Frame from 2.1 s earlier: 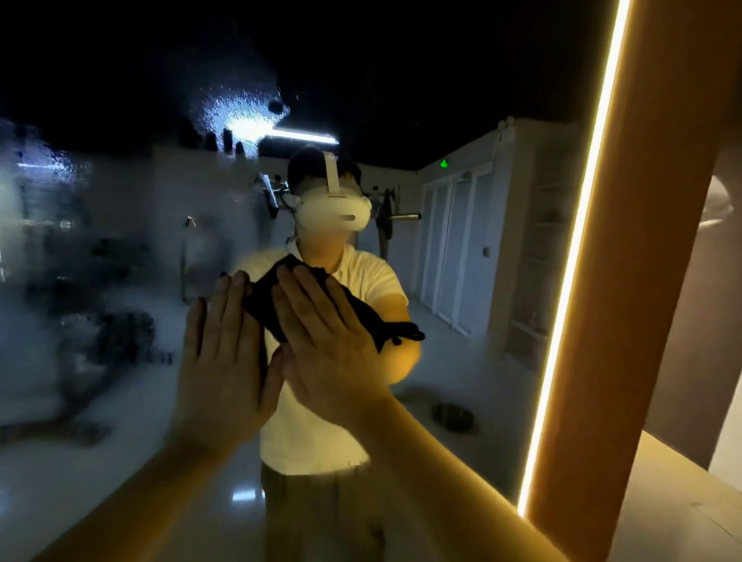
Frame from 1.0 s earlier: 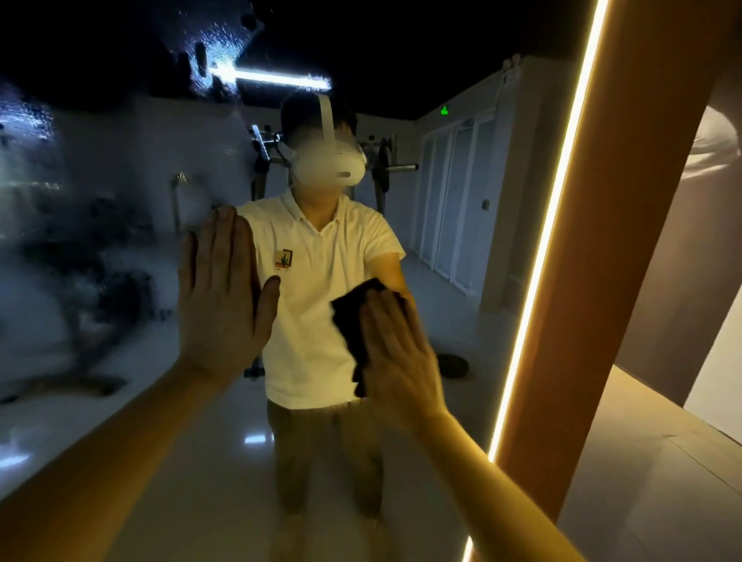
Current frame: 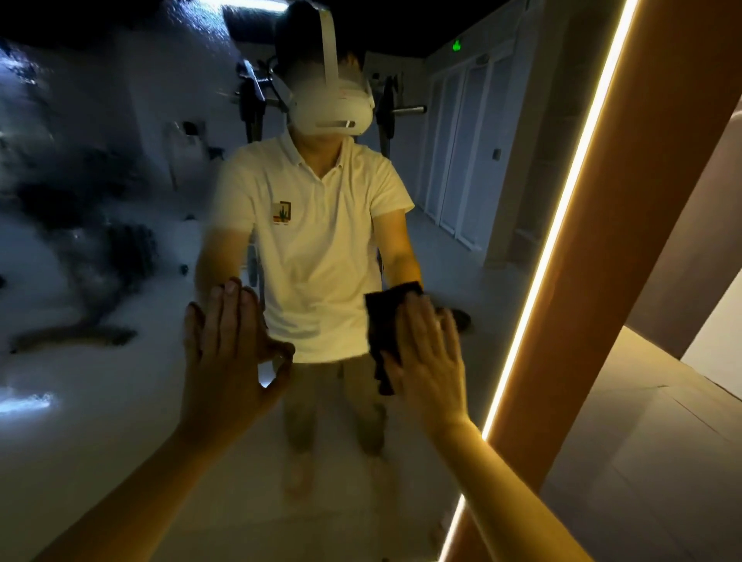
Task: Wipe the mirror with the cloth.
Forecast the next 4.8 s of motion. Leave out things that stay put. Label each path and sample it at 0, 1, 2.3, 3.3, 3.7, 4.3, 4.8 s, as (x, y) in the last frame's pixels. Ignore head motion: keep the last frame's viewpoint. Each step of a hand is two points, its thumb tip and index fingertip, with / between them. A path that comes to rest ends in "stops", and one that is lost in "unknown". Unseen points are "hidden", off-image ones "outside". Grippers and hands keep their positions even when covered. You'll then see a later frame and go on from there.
black cloth: (400, 334) (408, 296) outside outside outside outside (230, 3)
left hand: (288, 346)/(240, 290) (262, 333)/(239, 273) outside outside outside outside outside
right hand: (389, 340)/(404, 302) (399, 300)/(422, 256) outside outside outside outside outside

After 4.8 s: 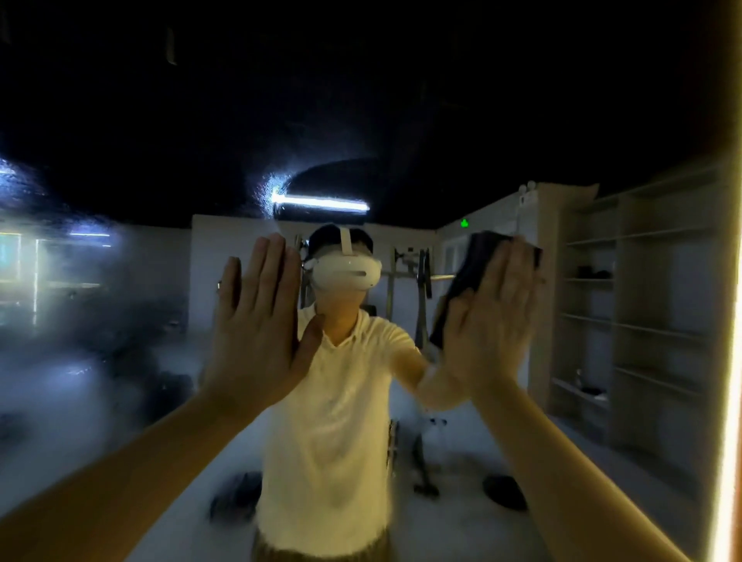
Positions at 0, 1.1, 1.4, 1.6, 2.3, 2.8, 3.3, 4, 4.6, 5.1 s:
black cloth: (485, 287) (436, 393) (297, 439) (351, 462) (361, 511) (458, 531) outside outside (403, 470) (223, 356)
left hand: (319, 313)/(286, 251) (301, 401)/(272, 340) (257, 420)/(257, 365) (262, 477)/(244, 409) (287, 485)/(248, 424) (280, 518)/(246, 454) outside/(225, 507) outside/(223, 505) outside/(211, 482) (181, 371)/(160, 318)
right hand: (468, 286)/(512, 245) (419, 392)/(458, 352) (278, 461)/(281, 408) (341, 484)/(340, 428) (335, 509)/(368, 460) (447, 536)/(474, 481) outside/(307, 527) outside (391, 465)/(423, 417) (194, 371)/(198, 315)

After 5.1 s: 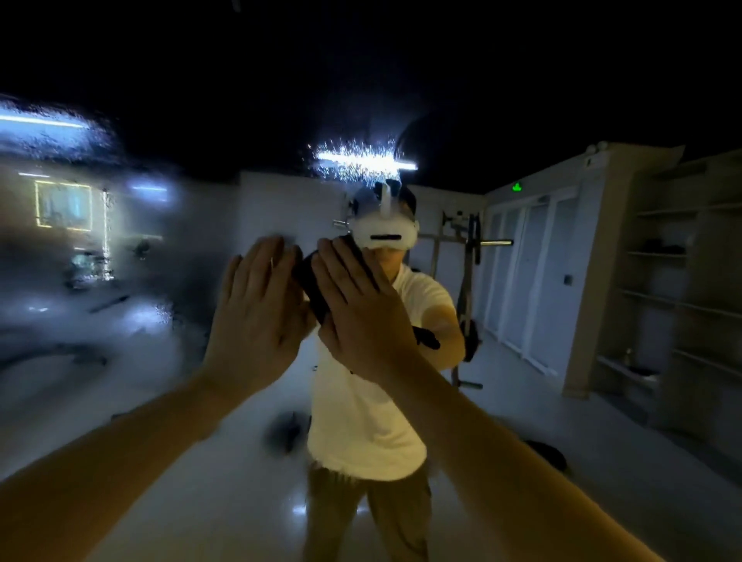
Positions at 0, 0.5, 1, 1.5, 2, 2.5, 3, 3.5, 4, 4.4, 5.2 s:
black cloth: (342, 290) (476, 171) (362, 139) (366, 85) (377, 154) (283, 171) (318, 223) (351, 262) (256, 317) (400, 353) (358, 418)
left hand: (310, 300)/(290, 253) (290, 212)/(265, 148) (252, 159)/(221, 97) (251, 164)/(222, 100) (230, 168)/(216, 111) (202, 182)/(186, 121) (192, 262)/(170, 205) (211, 268)/(178, 210) (175, 322)/(154, 271) (216, 336)/(179, 279) (212, 416)/(184, 358)
right hand: (319, 301)/(320, 253) (470, 162)/(517, 119) (348, 157)/(357, 91) (352, 69)/(401, 21) (368, 152)/(384, 90) (262, 170)/(290, 120) (303, 231)/(314, 176) (333, 262)/(372, 219) (246, 328)/(247, 279) (391, 353)/(429, 318) (347, 421)/(366, 375)

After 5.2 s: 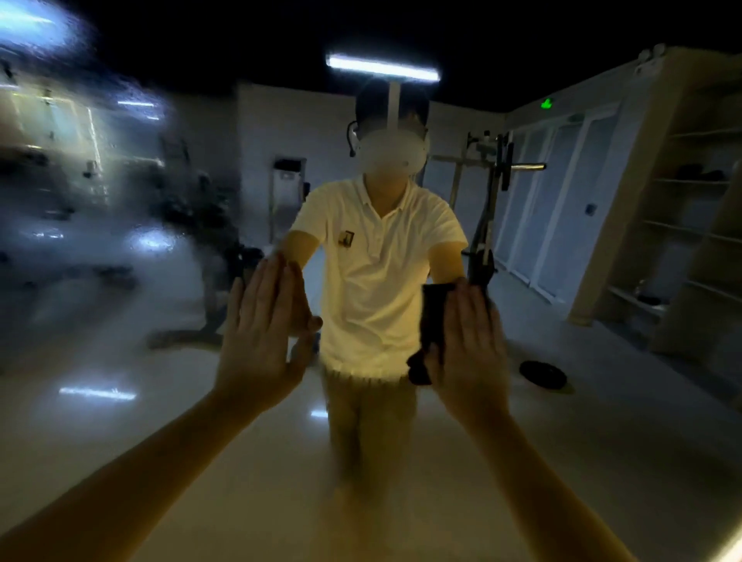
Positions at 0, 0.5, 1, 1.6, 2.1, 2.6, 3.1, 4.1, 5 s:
black cloth: (449, 330) (441, 343) (316, 373) (414, 402) (407, 416) (347, 452) (358, 385) (335, 273) (278, 165)
left hand: (311, 326)/(281, 269) (311, 350)/(288, 285) (250, 376)/(251, 321) (281, 390)/(268, 328) (285, 386)/(269, 326) (275, 382)/(264, 327) (201, 369)/(193, 317) (172, 288)/(146, 227) (146, 243)/(130, 187)
right hand: (436, 333)/(458, 289) (419, 342)/(460, 312) (310, 387)/(322, 347) (403, 404)/(443, 387) (415, 406)/(420, 403) (357, 449)/(381, 449) (365, 392)/(389, 376) (324, 278)/(375, 249) (263, 169)/(290, 119)

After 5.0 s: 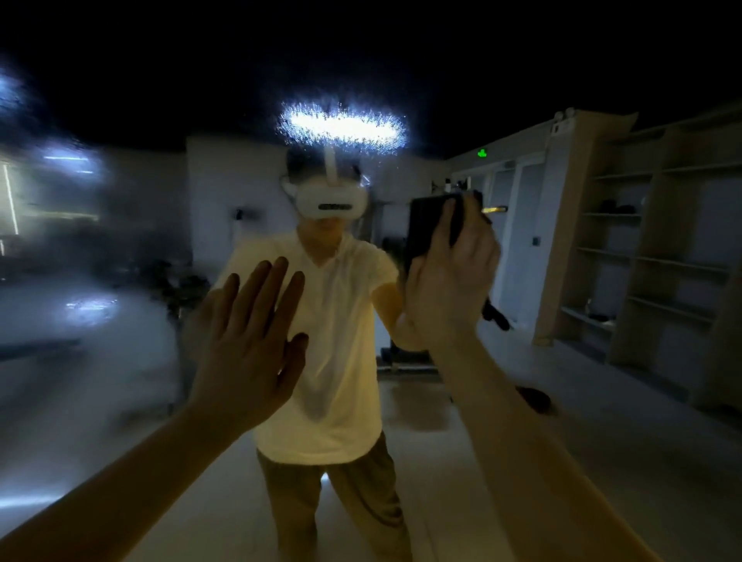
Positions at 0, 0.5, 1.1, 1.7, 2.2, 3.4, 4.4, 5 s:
black cloth: (443, 247) (452, 228) (328, 126) (490, 115) (270, 86) (327, 215) (289, 335) (301, 360)
left hand: (303, 333)/(290, 277) (294, 325)/(280, 266) (276, 208)/(222, 126) (277, 211)/(225, 131) (276, 208)/(224, 131) (227, 308)/(180, 241) (216, 387)/(175, 328) (229, 395)/(180, 330)
right hand: (427, 252)/(455, 206) (435, 229)/(465, 179) (302, 133)/(328, 61) (489, 84)/(537, 49) (253, 102)/(252, 31) (312, 228)/(319, 176) (275, 340)/(273, 302) (280, 356)/(301, 317)

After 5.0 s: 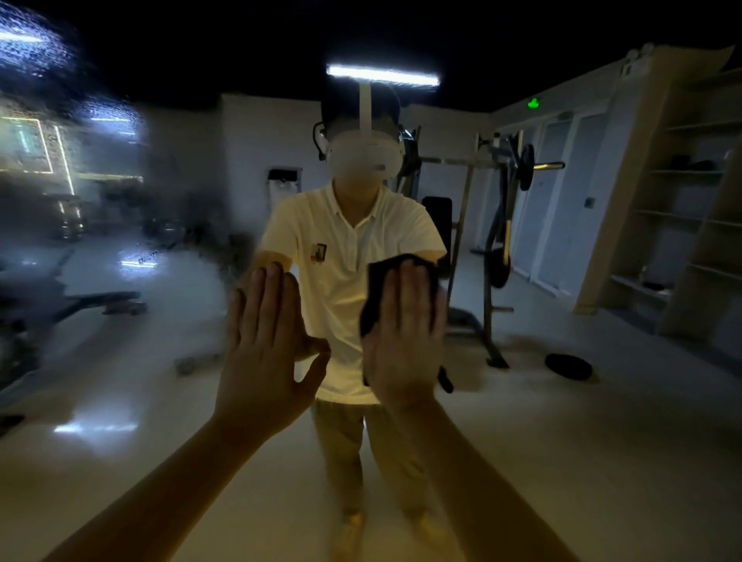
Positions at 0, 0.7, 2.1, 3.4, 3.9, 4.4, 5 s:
black cloth: (399, 311) (528, 345) (378, 449) hidden hidden (478, 369) (237, 182)
left hand: (329, 341)/(284, 278) (339, 386)/(297, 330) (314, 456)/(294, 402) unknown
right hand: (378, 306)/(398, 268) (523, 346)/(550, 308) (361, 469)/(368, 429) unknown

